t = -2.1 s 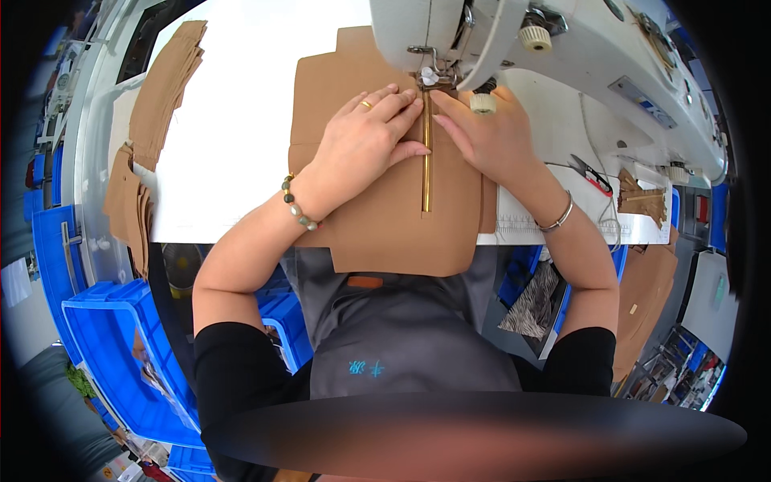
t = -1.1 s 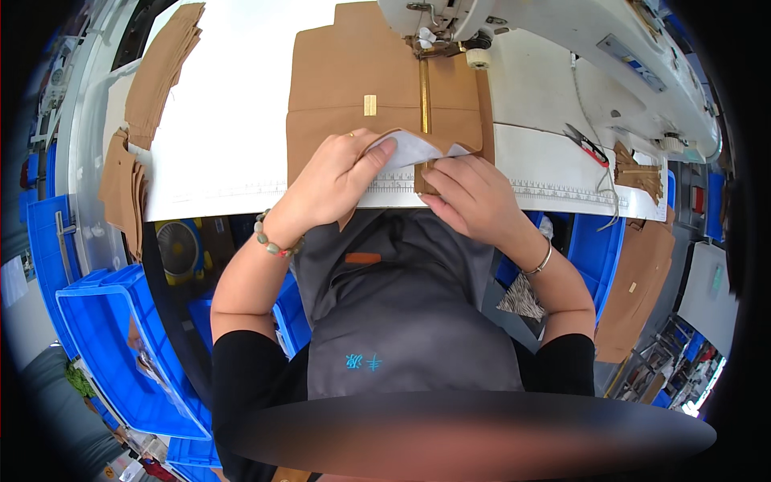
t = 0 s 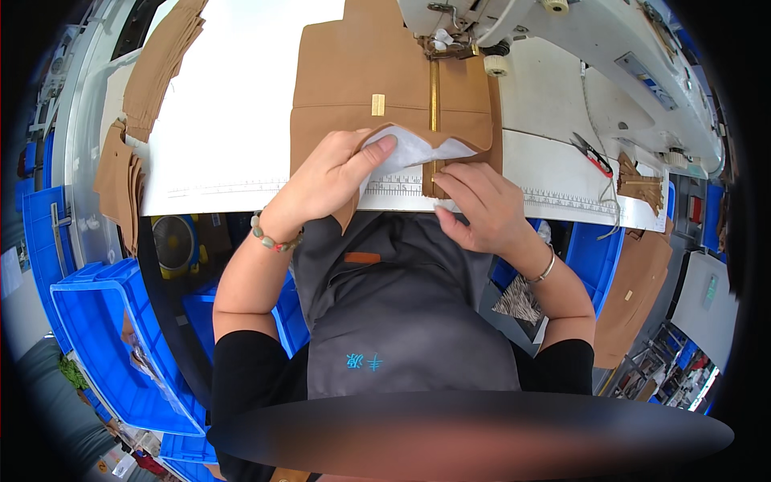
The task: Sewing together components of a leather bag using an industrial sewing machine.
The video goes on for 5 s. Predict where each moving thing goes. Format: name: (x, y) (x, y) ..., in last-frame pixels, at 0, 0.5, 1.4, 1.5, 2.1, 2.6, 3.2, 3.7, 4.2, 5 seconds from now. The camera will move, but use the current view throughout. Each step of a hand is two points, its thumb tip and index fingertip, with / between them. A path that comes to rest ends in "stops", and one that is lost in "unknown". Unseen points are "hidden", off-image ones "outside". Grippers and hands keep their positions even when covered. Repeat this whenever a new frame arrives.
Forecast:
brown leather bag panel with gold zipper: (398, 108) (398, 105) (397, 106) (396, 106) (398, 124) (398, 124) (398, 123) (397, 123) (399, 122) (398, 117)
left hand: (391, 137)/(400, 131) (371, 121)/(390, 132) (374, 126)/(392, 135) (374, 128)/(392, 137) (403, 226)/(430, 192) (405, 224)/(433, 189) (405, 226)/(430, 192) (421, 249)/(429, 197) (418, 232)/(426, 199) (418, 183)/(420, 118)
right hand: (444, 202)/(443, 177) (453, 200)/(434, 178) (450, 200)/(441, 182) (450, 201)/(441, 182) (436, 224)/(436, 197) (439, 223)/(437, 196) (437, 223)/(433, 200) (471, 231)/(474, 223) (444, 210)/(438, 189) (439, 215)/(437, 196)

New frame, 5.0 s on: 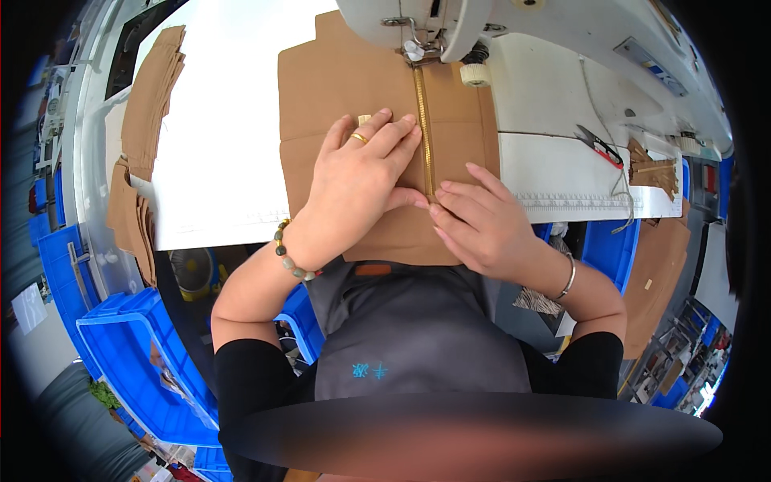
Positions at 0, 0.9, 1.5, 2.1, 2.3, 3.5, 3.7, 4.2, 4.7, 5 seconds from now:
brown leather bag panel with gold zipper: (388, 133) (385, 98) (383, 85) (383, 84) (383, 82) (378, 65) stops
left hand: (417, 198)/(411, 130) (413, 156)/(407, 88) (411, 150)/(400, 91) (417, 160)/(415, 106) (417, 160)/(415, 105) (397, 148)/(415, 115) (392, 135)/(406, 112) (385, 115)/(390, 111) (398, 155)/(415, 124) (401, 152)/(417, 123)
right hand: (441, 230)/(436, 211) (432, 166)/(425, 101) (433, 164)/(431, 114) (434, 163)/(429, 116) (434, 163)/(430, 115) (436, 117)/(453, 104) (458, 185)/(491, 165) (442, 140)/(445, 134) (448, 164)/(462, 150) (451, 165)/(443, 144)

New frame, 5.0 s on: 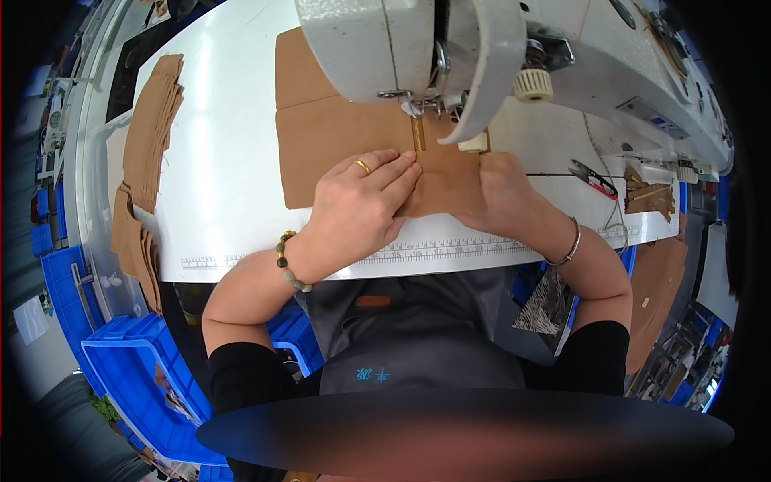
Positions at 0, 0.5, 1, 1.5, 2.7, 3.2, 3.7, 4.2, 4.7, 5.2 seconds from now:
brown leather bag panel with gold zipper: (375, 111) (375, 110) (374, 108) (366, 104) (357, 102) (361, 102) (364, 102) (390, 104) (481, 107) (490, 110)
left hand: (399, 196)/(414, 168) (415, 204)/(417, 167) (420, 205)/(418, 165) (415, 167)/(411, 133) (408, 162)/(408, 129) (407, 153)/(409, 121) (409, 155)/(405, 124) (403, 146)/(394, 115) (376, 107)/(379, 96) (405, 153)/(396, 138)
right hand: (448, 205)/(440, 184) (458, 207)/(461, 193) (439, 198)/(428, 163) (430, 167)/(435, 147) (431, 157)/(423, 132) (431, 151)/(425, 128) (431, 150)/(422, 122) (423, 179)/(418, 130) (459, 249)/(454, 191) unknown

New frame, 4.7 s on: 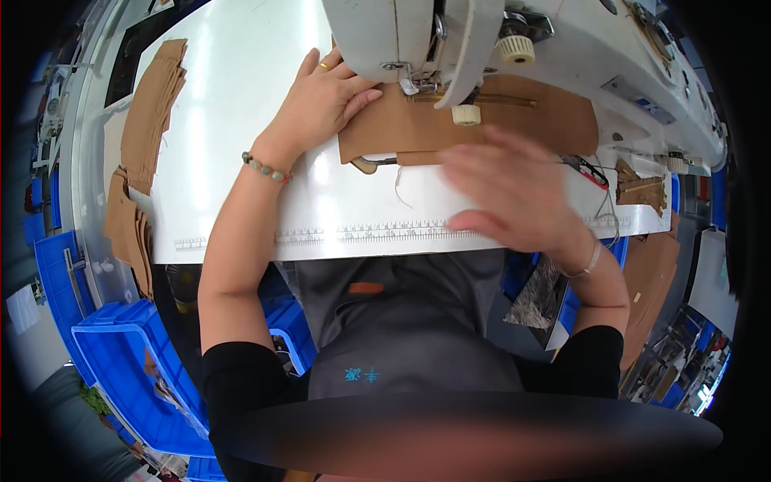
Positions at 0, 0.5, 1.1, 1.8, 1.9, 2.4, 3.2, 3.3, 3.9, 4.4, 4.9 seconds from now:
brown leather bag panel with gold zipper: (476, 96) (484, 98) (480, 98) (516, 114) (512, 114) (484, 109) (471, 111) (470, 109) (472, 101) (467, 101) (465, 102)
left hand: (374, 93)/(378, 84) (401, 137)/(393, 122) (391, 149)/(420, 116) (434, 132)/(463, 107) (432, 134)/(467, 109) (404, 150)/(425, 121) (394, 138)/(396, 127) (396, 167)/(395, 155) (386, 110)/(394, 82) (383, 87)/(387, 61) (379, 92)/(384, 67)

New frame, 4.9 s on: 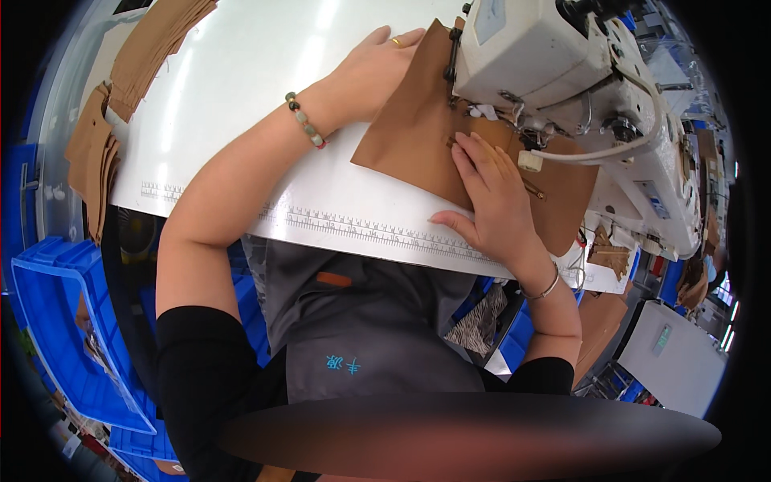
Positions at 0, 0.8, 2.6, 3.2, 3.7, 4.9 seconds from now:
brown leather bag panel with gold zipper: (496, 135) (500, 134) (479, 120) (493, 131) (505, 139) (501, 137)
left hand: (415, 93)/(427, 72) (431, 158)/(446, 126) (448, 160)/(452, 128) (437, 156)/(448, 126) (429, 158)/(440, 127) (429, 149)/(434, 119)
right hand: (435, 215)/(456, 147) (446, 217)/(465, 126) (690, 251)/(690, 246) (690, 258)/(686, 243) unknown

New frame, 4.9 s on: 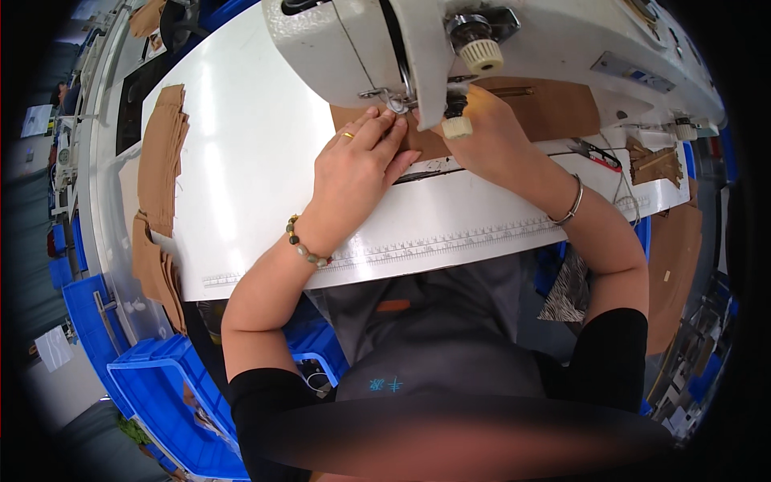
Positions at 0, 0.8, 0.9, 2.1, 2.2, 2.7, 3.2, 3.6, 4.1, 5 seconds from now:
brown leather bag panel with gold zipper: (470, 106) (472, 105) (472, 104) (465, 189) (449, 192) (452, 197) (460, 194) (461, 193) (460, 182) (462, 194)
left hand: (410, 155)/(400, 126) (409, 147)/(402, 122) (408, 149)/(396, 127) (402, 167)/(397, 134) (397, 172)/(395, 127) (412, 198)/(395, 130) (416, 193)/(399, 134) (419, 192)/(402, 132) (421, 191)/(402, 132) (415, 193)/(400, 136)
right hand: (448, 128)/(442, 124) (445, 129)/(430, 119) (443, 131)/(413, 114) (436, 185)/(418, 154) (429, 193)/(414, 160) (433, 165)/(438, 125) (432, 188)/(426, 123) (433, 184)/(425, 125) unknown

